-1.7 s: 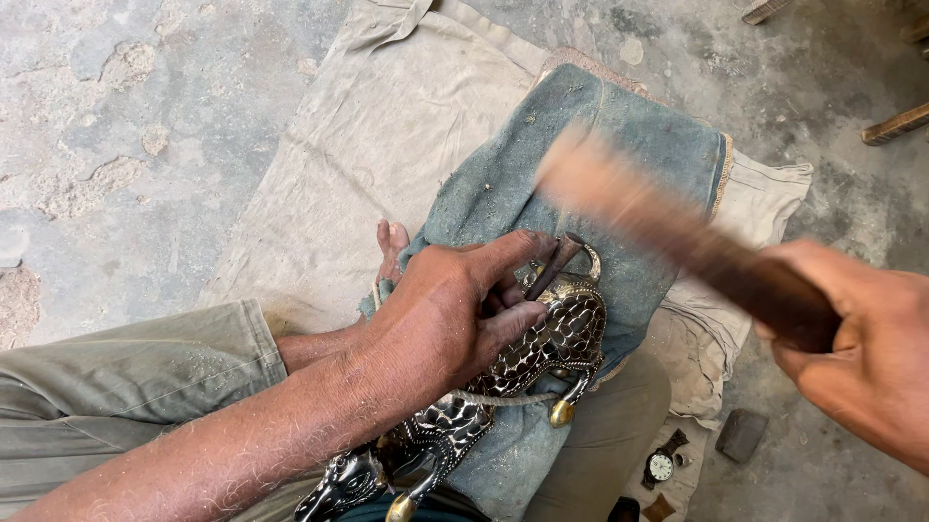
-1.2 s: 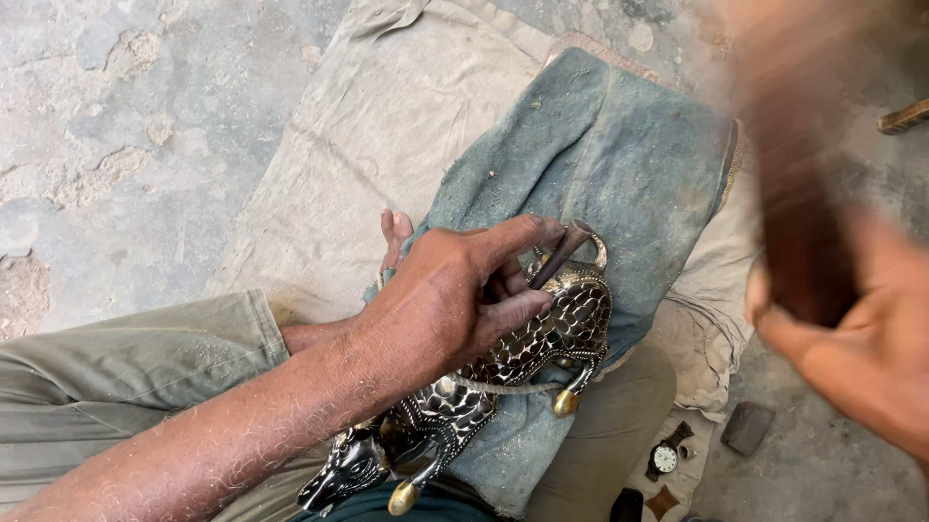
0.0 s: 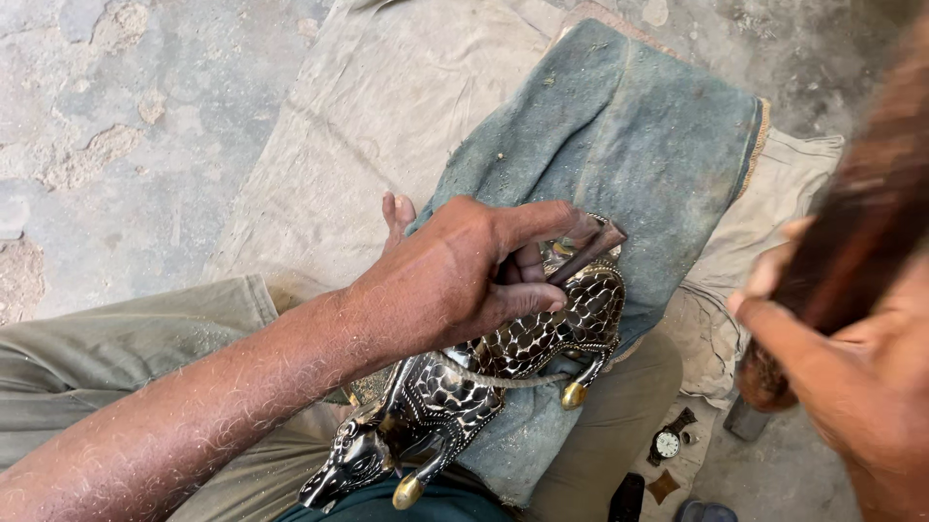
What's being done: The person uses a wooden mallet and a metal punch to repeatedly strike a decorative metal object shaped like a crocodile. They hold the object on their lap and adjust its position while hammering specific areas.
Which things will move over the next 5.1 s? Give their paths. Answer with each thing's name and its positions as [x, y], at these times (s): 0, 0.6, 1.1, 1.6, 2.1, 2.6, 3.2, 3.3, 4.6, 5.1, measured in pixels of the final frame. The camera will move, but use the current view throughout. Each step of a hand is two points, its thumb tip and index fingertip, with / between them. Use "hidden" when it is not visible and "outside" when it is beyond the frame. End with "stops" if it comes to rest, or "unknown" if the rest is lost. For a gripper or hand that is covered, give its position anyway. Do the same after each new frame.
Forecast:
wooden mallet stick: [856, 239] [698, 282] [785, 179] [801, 165] [675, 232] [685, 249] [809, 233] [760, 266] [864, 270] [705, 269]
metal punch: [585, 255] [580, 249] [567, 238] [566, 240] [561, 247] [568, 253] [585, 261] stops
left hand: [557, 311]/[588, 228] [565, 301]/[567, 254] [558, 293]/[561, 234] [558, 294]/[531, 268] [554, 294]/[563, 231] [558, 300]/[549, 261] [566, 313]/[600, 241] [566, 314]/[602, 240] [562, 308]/[580, 257] [549, 311]/[569, 253]
right hand: [775, 302]/[811, 242] [756, 403]/[753, 334] [802, 314]/[788, 291] [806, 302]/[809, 267] [787, 321]/[769, 261] [781, 341]/[762, 286] [837, 328]/[816, 309] [788, 360]/[800, 316] [748, 362]/[767, 324] [773, 364]/[765, 321]

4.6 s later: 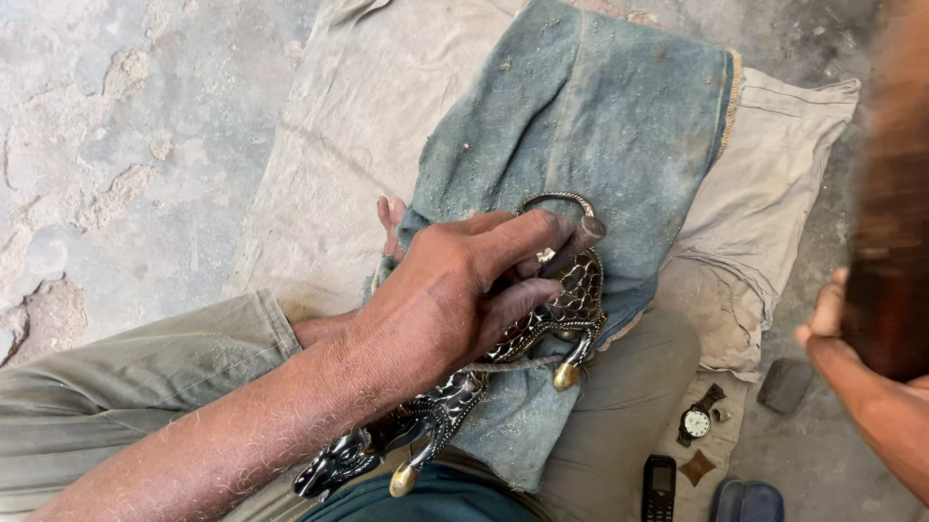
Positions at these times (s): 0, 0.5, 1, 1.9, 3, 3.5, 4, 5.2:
wooden mallet stick: [897, 218] [718, 236] [710, 232] [725, 242] [725, 238] [691, 289] [818, 276] [787, 314]
metal punch: [572, 248] [573, 245] [575, 249] [595, 261] [607, 273] [565, 256] [577, 257] [585, 270]
left hand: [558, 290]/[570, 236] [547, 294]/[561, 234] [556, 298]/[575, 238] [568, 311]/[601, 245] [573, 319]/[615, 250] [539, 312]/[564, 233] [546, 309]/[583, 240] [544, 316]/[591, 246]
right hand: [779, 329]/[796, 287] [802, 328]/[788, 284] [802, 321]/[790, 269] [800, 337]/[787, 282] [764, 347]/[783, 291] [716, 392]/[732, 343] [736, 370]/[764, 333] [732, 421]/[754, 383]

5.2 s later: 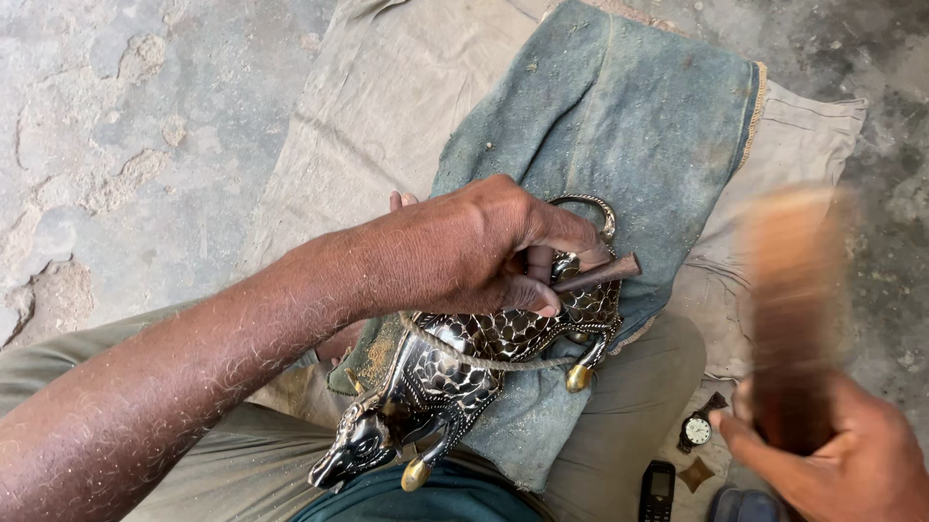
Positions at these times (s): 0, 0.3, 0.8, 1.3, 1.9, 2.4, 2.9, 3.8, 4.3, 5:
wooden mallet stick: [793, 326] [841, 410] [661, 388] [705, 405] outside outside outside outside outside [726, 389]
metal punch: [597, 274] [597, 276] [519, 200] [540, 177] [652, 226] [676, 216] [675, 233] [655, 242] [631, 241] [627, 299]
left hand: [554, 318]/[603, 250] [548, 318]/[595, 263] [504, 265]/[521, 191] [536, 238]/[551, 180] [620, 272]/[653, 190] [639, 264]/[667, 205] [644, 293]/[657, 236] [621, 288]/[663, 240] [598, 283]/[634, 238] [597, 330]/[640, 281]
right hand: [733, 431]/[756, 394] [826, 370]/[828, 378] [617, 446]/[641, 434] [644, 447]/[658, 428] [796, 475]/[828, 426] [848, 461]/[888, 430] outside outside [919, 398]/outside [629, 440]/[660, 409]

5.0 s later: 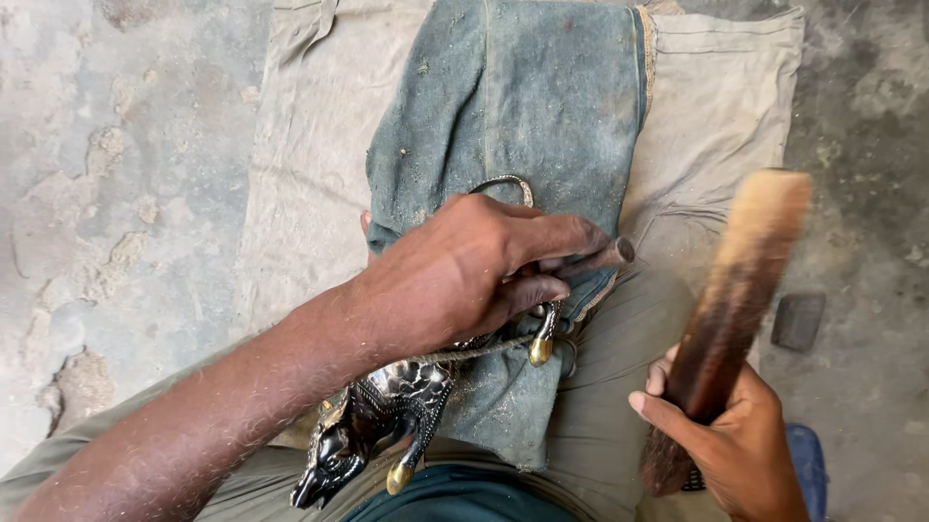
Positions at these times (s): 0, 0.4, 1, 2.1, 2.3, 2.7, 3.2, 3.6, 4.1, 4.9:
wooden mallet stick: [730, 326] [760, 369] [708, 297] [796, 296] [795, 262] [765, 264] [807, 278] [692, 287] [769, 301] [799, 306]
metal punch: [592, 261] [572, 259] [572, 264] [577, 269] [579, 268] [579, 267] [581, 266] [579, 260] [597, 252] [580, 265]
left hand: [571, 298]/[600, 241] [565, 287]/[588, 248] [546, 298]/[579, 240] [547, 300]/[589, 246] [553, 296]/[597, 242] [550, 296]/[594, 243] [555, 294]/[599, 245] [552, 292]/[595, 240] [574, 288]/[607, 233] [545, 290]/[592, 236]
right hand: [646, 399]/[671, 362] [652, 433]/[678, 375] [720, 383]/[732, 333] [721, 354]/[750, 310] [711, 358]/[728, 314] [708, 356]/[722, 315] [720, 349]/[742, 314] [714, 355]/[727, 323] [677, 368]/[701, 323] [704, 369]/[734, 328]

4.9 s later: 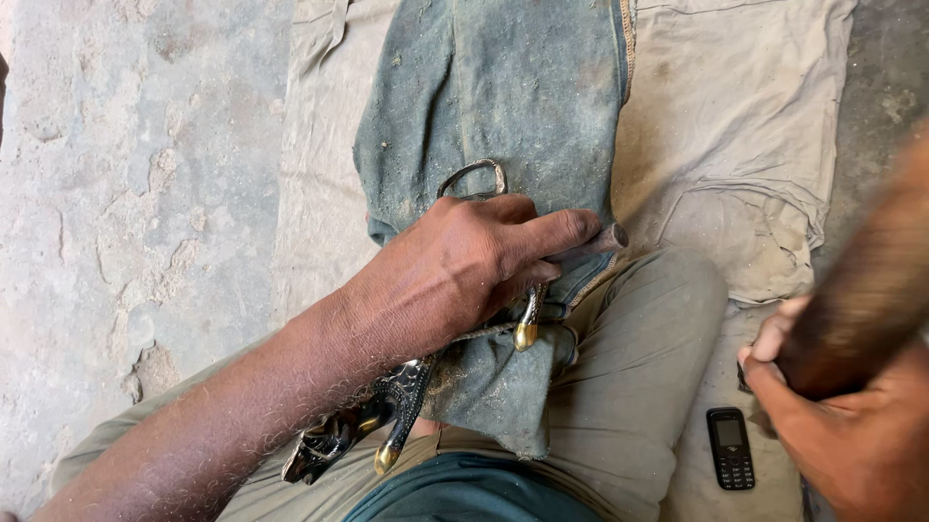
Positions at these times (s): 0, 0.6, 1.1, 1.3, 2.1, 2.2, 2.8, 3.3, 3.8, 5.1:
wooden mallet stick: [864, 283] [838, 242] [739, 256] [744, 252] [860, 283] [707, 273] [868, 318] [873, 330] [735, 283] [851, 364]
left hand: [554, 275]/[600, 215] [561, 275]/[611, 221] [559, 276]/[606, 233] [560, 276]/[607, 225] [557, 269]/[603, 214] [548, 276]/[600, 218] [564, 271]/[606, 222] [554, 269]/[605, 217] [559, 275]/[600, 219] [571, 267]/[628, 228]
right hand: [751, 357]/[783, 311] [739, 336]/[782, 304] [730, 341]/[761, 306] [726, 338]/[751, 295] [741, 330]/[770, 292] [750, 354]/[762, 302] [752, 340]/[786, 308] [763, 337]/[805, 308] [752, 365]/[775, 318] [702, 421]/[744, 362]

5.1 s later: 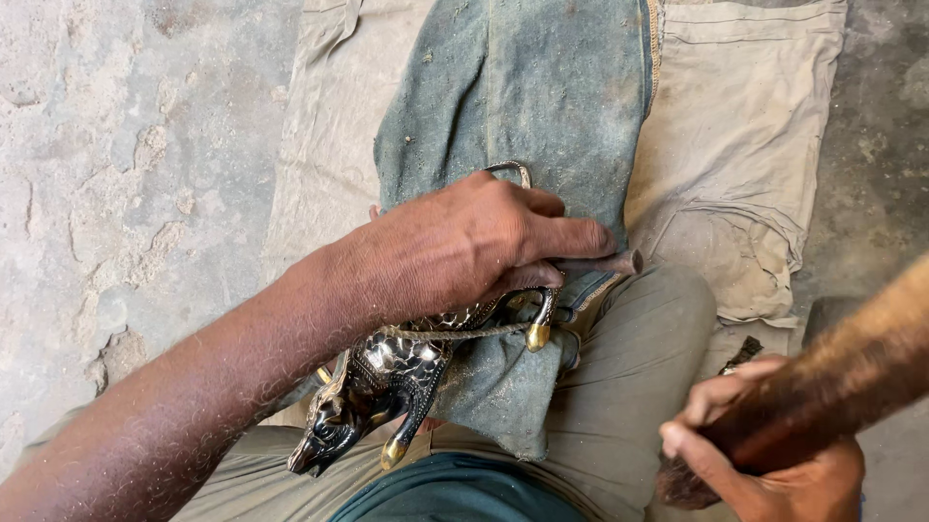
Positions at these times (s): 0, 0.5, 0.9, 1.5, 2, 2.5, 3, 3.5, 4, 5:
wooden mallet stick: [820, 384] [850, 356] [858, 391] [764, 360] [807, 323] [750, 314] [759, 309] [838, 265] [892, 355] [853, 309]
metal punch: [598, 264] [611, 260] [619, 267] [615, 270] [613, 261] [611, 259] [610, 252] [612, 249] [613, 250] [601, 237]
left hand: [573, 276]/[630, 242] [578, 289]/[647, 236] [587, 289]/[665, 246] [575, 294]/[655, 251] [574, 296]/[660, 239] [574, 292]/[639, 229] [576, 288]/[631, 228] [576, 292]/[626, 227] [570, 292]/[620, 228] [580, 278]/[613, 224]
right hand: [680, 433]/[722, 378] [712, 430]/[751, 404] [712, 430]/[745, 416] [705, 451]/[733, 403] [695, 411]/[735, 380] [717, 401]/[755, 363] [719, 408]/[765, 349] [744, 386]/[775, 343] [752, 375]/[792, 355] [792, 404]/[820, 366]

